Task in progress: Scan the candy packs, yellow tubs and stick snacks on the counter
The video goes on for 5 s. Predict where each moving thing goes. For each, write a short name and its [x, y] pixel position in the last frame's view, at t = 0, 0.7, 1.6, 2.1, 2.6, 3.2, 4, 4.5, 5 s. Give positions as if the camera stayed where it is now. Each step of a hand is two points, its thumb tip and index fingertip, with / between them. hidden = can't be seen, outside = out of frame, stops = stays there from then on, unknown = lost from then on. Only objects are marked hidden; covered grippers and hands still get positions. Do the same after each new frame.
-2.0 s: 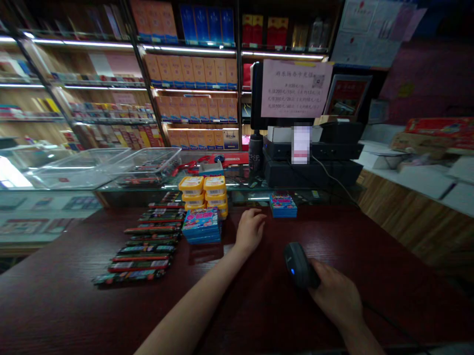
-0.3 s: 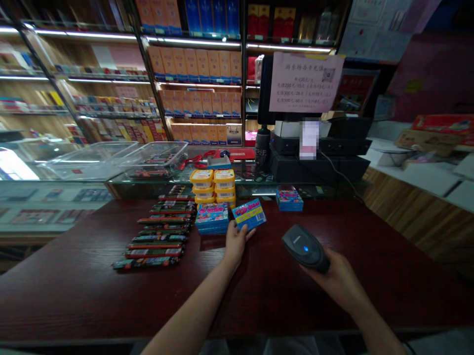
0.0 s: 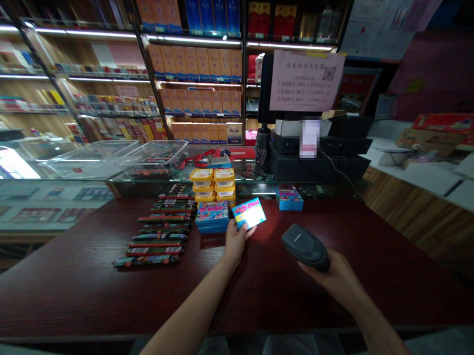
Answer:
blue and pink candy pack: [249, 213] [258, 208] [292, 192] stops
blue and pink candy pack: [212, 211] [212, 211] [212, 211] [212, 211] [212, 211] [215, 211] [255, 214] stops
left hand: [248, 222]/[243, 220] [253, 216]/[247, 214] [289, 204]/[292, 196] [280, 199]/[282, 197] [271, 210]/[275, 208] [227, 224]/[230, 212] [253, 223]/[249, 221] stops
right hand: [302, 262]/[299, 253] [321, 262]/[315, 250] [320, 263]/[312, 250] [319, 264]/[312, 250] [321, 263]/[314, 251] [321, 266]/[314, 254] [318, 265]/[312, 253] [304, 263]/[302, 253] [315, 263]/[311, 252]

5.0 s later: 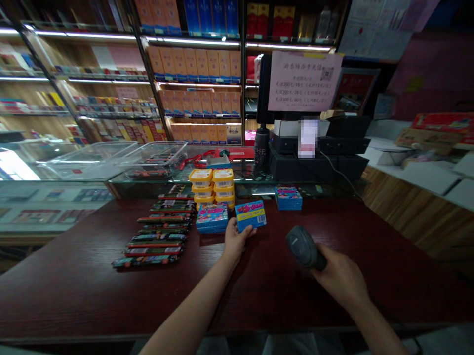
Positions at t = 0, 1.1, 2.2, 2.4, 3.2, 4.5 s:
blue and pink candy pack: [250, 215] [289, 191] stops
blue and pink candy pack: [212, 213] [212, 213] [212, 213] [212, 213] [213, 214] [247, 214]
left hand: [253, 225]/[244, 220] [291, 199]/[293, 197] [283, 196]/[282, 196] [283, 196]/[282, 195] [235, 223]/[234, 208] [247, 225]/[241, 222]
right hand: [313, 262]/[309, 251] [313, 263]/[306, 251] [314, 264]/[306, 250] [315, 264]/[306, 251] [315, 265]/[309, 254] [302, 263]/[300, 251]

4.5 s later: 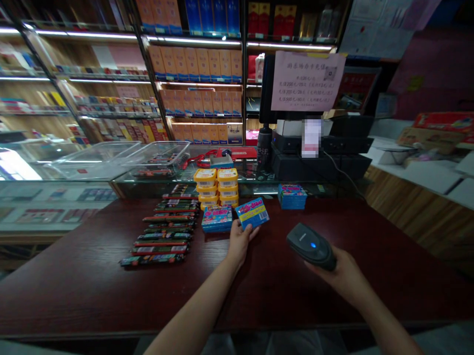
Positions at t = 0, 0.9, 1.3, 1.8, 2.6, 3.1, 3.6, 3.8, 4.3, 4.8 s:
blue and pink candy pack: [252, 213] [257, 213] [273, 195] [294, 189] stops
blue and pink candy pack: [217, 215] [217, 215] [217, 215] [217, 215] [217, 215] [217, 215] [222, 217] [231, 218] [259, 209] [257, 209]
left hand: [252, 223]/[246, 221] [258, 223]/[248, 220] [272, 199]/[274, 196] [297, 199]/[297, 194] [286, 196]/[286, 192] [249, 218]/[252, 212] [232, 226]/[239, 218] [238, 226]/[247, 218] [253, 215]/[248, 217] [253, 216]/[248, 215]
right hand: [308, 260]/[305, 249] [319, 259]/[314, 249] [317, 259]/[312, 249] [319, 261]/[311, 248] [321, 261]/[311, 248] [320, 261]/[313, 251] [320, 264]/[313, 253] [319, 263]/[312, 252] [314, 258]/[310, 248] [306, 266]/[304, 252]

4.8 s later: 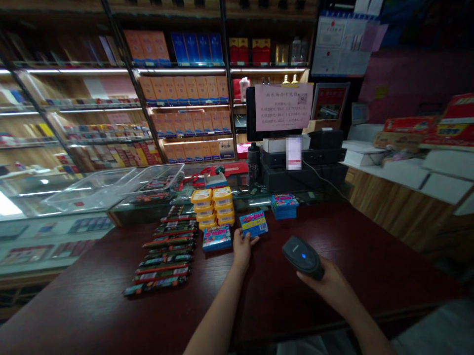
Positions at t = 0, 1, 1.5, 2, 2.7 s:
blue and pink candy pack: [253, 224] [254, 221] [284, 197] stops
left hand: [250, 231]/[246, 231] [255, 228]/[249, 226] [282, 203]/[284, 204] [281, 204]/[279, 199] [281, 202]/[281, 204]
right hand: [301, 272]/[299, 260] [312, 267]/[306, 258] stops

